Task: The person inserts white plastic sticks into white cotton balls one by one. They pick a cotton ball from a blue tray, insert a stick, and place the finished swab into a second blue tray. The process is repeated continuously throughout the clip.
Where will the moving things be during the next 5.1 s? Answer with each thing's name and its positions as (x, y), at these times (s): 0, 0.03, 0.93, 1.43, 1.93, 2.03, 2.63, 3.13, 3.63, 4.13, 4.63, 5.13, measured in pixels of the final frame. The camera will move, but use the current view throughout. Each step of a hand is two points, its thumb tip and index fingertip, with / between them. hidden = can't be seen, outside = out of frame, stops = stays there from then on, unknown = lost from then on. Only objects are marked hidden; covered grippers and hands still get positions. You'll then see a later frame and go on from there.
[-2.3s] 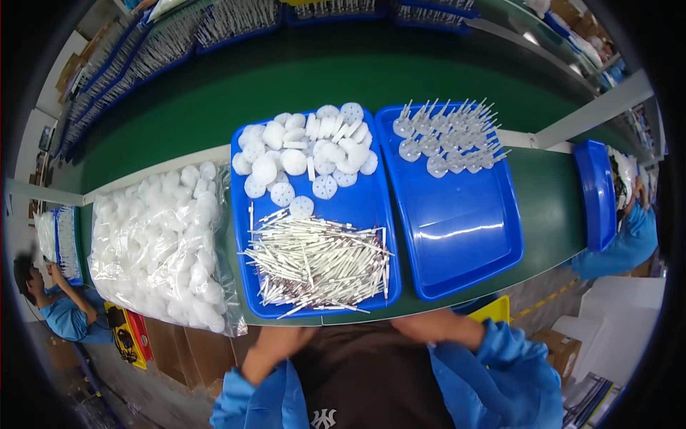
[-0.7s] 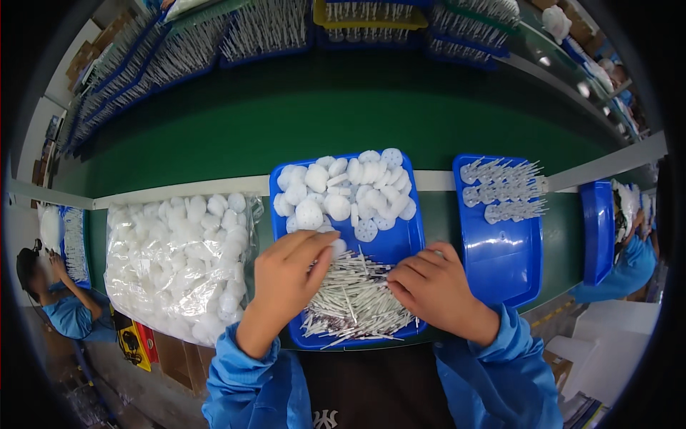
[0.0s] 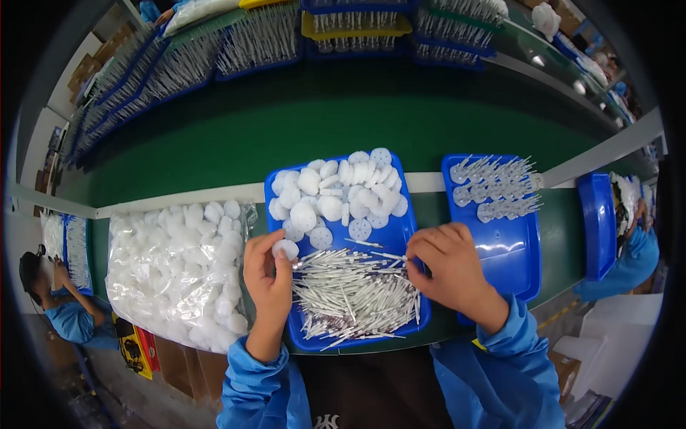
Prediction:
white perforated round disc: (285, 250) (285, 249) (286, 213) (351, 238) (353, 247) (352, 247) (352, 251) (349, 250) (346, 256) (350, 258) (366, 266) (374, 269)
thin white stick: (399, 261) (400, 260) (446, 223) (356, 248) (387, 244) (366, 242) (363, 252) (362, 245) (351, 240) (352, 240) hidden hidden
left hand: (282, 249)/(282, 233) (282, 248)/(280, 232) (286, 220)/(284, 204) (346, 250)/(352, 227) (340, 249)/(345, 231) (335, 253)/(344, 239) (341, 255)/(337, 227) (339, 253)/(341, 229) (338, 256)/(340, 228) (344, 259)/(341, 231) (356, 270)/(351, 242) (355, 269)/(358, 246)
right hand: (415, 264)/(418, 260) (413, 265)/(417, 260) (445, 243)/(446, 232) (373, 253)/(373, 248) (384, 255)/(373, 242) (382, 259)/(369, 251) (359, 257)/(358, 246) (360, 256)/(362, 244) (358, 249)/(360, 236) (356, 251)/(359, 237) (363, 264)/(359, 239) (363, 270)/(362, 244)

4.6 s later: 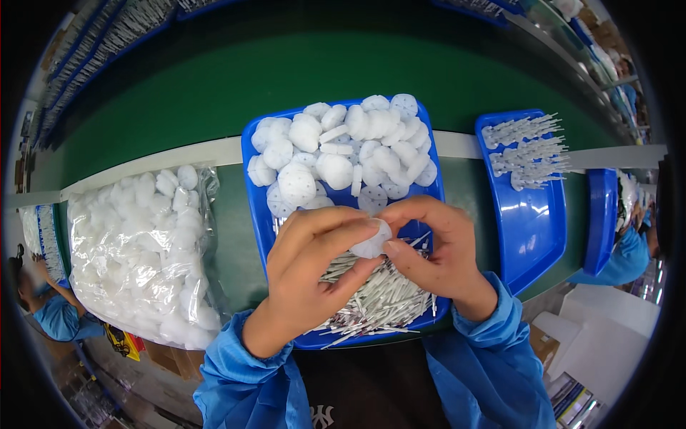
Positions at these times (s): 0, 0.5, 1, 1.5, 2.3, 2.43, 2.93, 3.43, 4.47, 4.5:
white perforated round disc: (371, 238) (379, 241) (386, 249) (334, 223) (346, 222) (349, 220) (340, 212) (343, 216) (359, 232) (358, 234)
thin white stick: hidden hidden hidden hidden (404, 233) (387, 231) (377, 222) (374, 224) (380, 225) (380, 229)
left hand: (373, 257)/(373, 224) (372, 256)/(384, 231) (372, 262)/(388, 228) (338, 234)/(344, 202) (347, 232)/(343, 210) (350, 231)/(347, 201) (340, 225)/(342, 194) (339, 229)/(348, 199) (367, 261)/(356, 213) (369, 265)/(356, 213)
right hand: (382, 249)/(380, 217) (385, 260)/(386, 224) (393, 256)/(389, 229) (405, 234)/(393, 217) (399, 245)/(403, 232) (378, 238)/(379, 221) (382, 240)/(379, 221) (378, 241)/(376, 224) (375, 238)/(381, 220) (375, 238)/(380, 220)

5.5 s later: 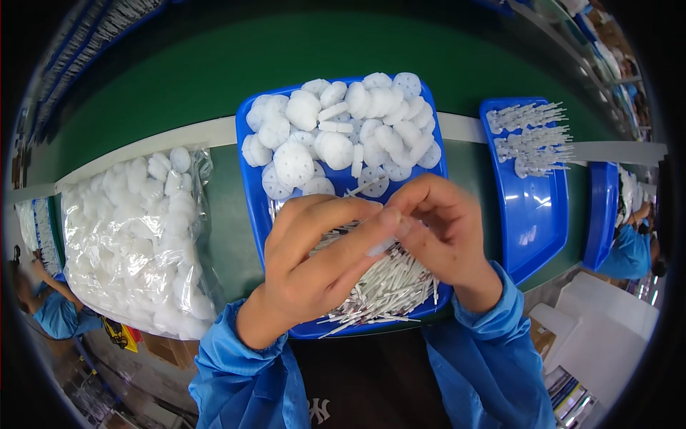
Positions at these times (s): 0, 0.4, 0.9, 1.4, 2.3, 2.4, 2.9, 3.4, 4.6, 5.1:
white perforated round disc: (382, 243) (328, 215) (348, 209) (340, 205) (357, 213) (358, 215) (366, 234) (377, 243) (339, 205) (343, 204)
thin white stick: hidden (353, 264) (367, 248) (364, 236) hidden hidden hidden hidden hidden hidden
thin white stick: (352, 246) (339, 262) (352, 251) (350, 245) hidden hidden hidden hidden hidden hidden
thin white stick: hidden hidden (395, 235) (380, 219) (372, 204) (379, 207) hidden hidden (363, 230) (369, 227)
thin white stick: hidden hidden hidden hidden hidden hidden hidden hidden (386, 221) (374, 210)
left hand: (373, 249)/(383, 221) (335, 221)/(337, 187) (344, 222)/(353, 188) (339, 220)/(343, 183) (356, 237)/(354, 198) (366, 239)/(354, 191) (366, 247)/(375, 212) (373, 256)/(377, 224) (330, 221)/(341, 189) (332, 222)/(344, 189)
right hand: (390, 230)/(388, 219) (385, 224)/(375, 216) (403, 240)/(405, 226) (384, 230)/(379, 210) (370, 219)/(377, 205) (374, 224)/(379, 202) (370, 236)/(372, 201) (382, 232)/(386, 213) (374, 228)/(376, 213) (371, 227)/(377, 212)

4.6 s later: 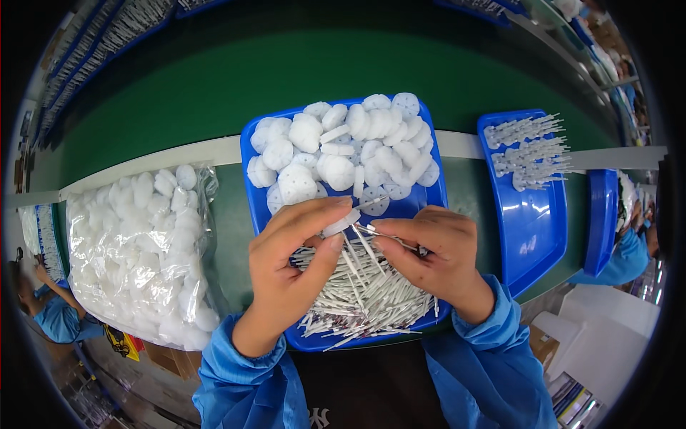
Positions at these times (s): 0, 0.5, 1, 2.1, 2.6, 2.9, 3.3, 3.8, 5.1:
white perforated round disc: (341, 223) (345, 221) (352, 228) (364, 250) (369, 245) (347, 240) (320, 230) (343, 226) (349, 229)
thin white stick: (386, 237) (375, 227) (365, 226) hidden hidden hidden hidden hidden hidden
thin white stick: hidden hidden hidden hidden hidden hidden hidden (384, 240) (366, 227)
left hand: (332, 238)/(343, 208) (335, 239)/(346, 208) (345, 247)/(353, 214) (369, 269)/(371, 227) (366, 259)/(370, 222) (357, 269)/(360, 227) (307, 237)/(326, 207) (331, 244)/(338, 208) (343, 246)/(347, 216)
right hand: (375, 244)/(377, 230) (372, 244)/(377, 228) (369, 236)/(377, 225) (380, 267)/(378, 231) (378, 260)/(380, 229) (411, 221)/(411, 218) (386, 225)/(383, 221) (387, 248)/(379, 232) (376, 238)/(381, 226)

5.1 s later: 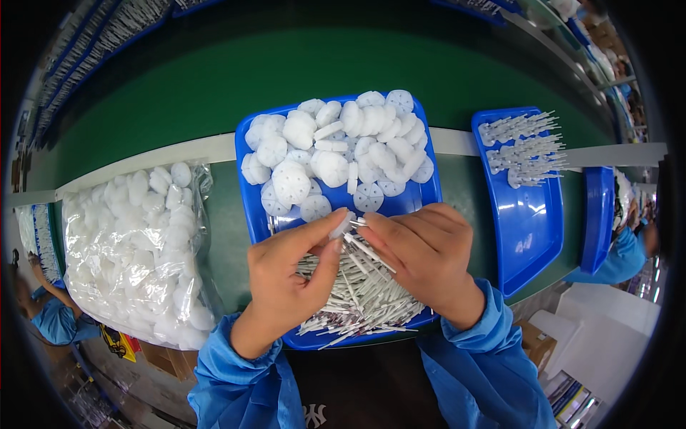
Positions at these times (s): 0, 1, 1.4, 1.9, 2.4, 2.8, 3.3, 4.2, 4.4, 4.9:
white perforated round disc: (342, 225) (355, 248) (360, 249) (405, 217) (396, 210) (504, 204) hidden hidden hidden hidden
left hand: (336, 243)/(340, 213) (363, 275)/(358, 223) (364, 274)/(363, 230) (348, 286)/(348, 245) (369, 231)/(387, 195) (301, 251)/(315, 224) (269, 262)/(274, 241) (301, 304)/(275, 239) (301, 293)/(286, 227) (303, 294)/(294, 240)
right hand: (370, 235)/(374, 222) (375, 251)/(366, 226) (375, 262)/(373, 234) (423, 232)/(424, 221) (414, 220)/(421, 215) (506, 223)/(512, 215) (490, 221)/(496, 207) (484, 248)/(492, 230) (465, 251)/(478, 237) (336, 242)/(337, 241)

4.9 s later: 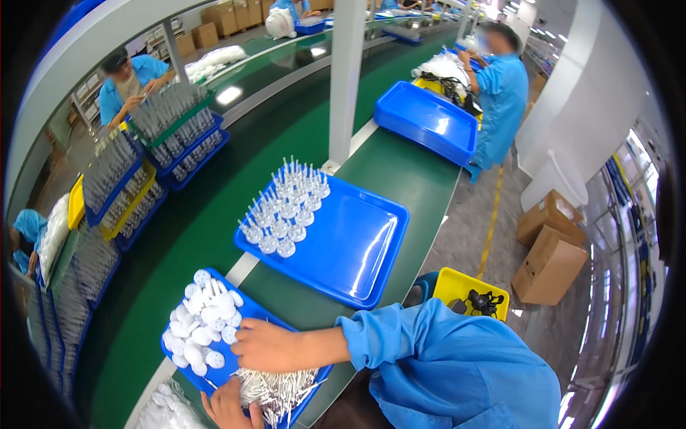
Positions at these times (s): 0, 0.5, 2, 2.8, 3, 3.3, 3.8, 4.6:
thin white stick: hidden (278, 332) (232, 341) (229, 342) hidden hidden hidden (229, 363)
left hand: (259, 402)/(234, 379) (219, 371)/(212, 355) (221, 356)/(208, 341) (235, 357)/(208, 345) (237, 358)/(210, 347) (241, 361)/(216, 349) (238, 360)/(214, 349) (212, 360)/(200, 346)
right hand: (254, 364)/(257, 362) (281, 338)/(269, 339) (240, 347)/(235, 340) (238, 352)/(224, 339) (232, 350)/(215, 335) (237, 358)/(222, 343) (237, 360)/(220, 345) (259, 346)/(254, 343)

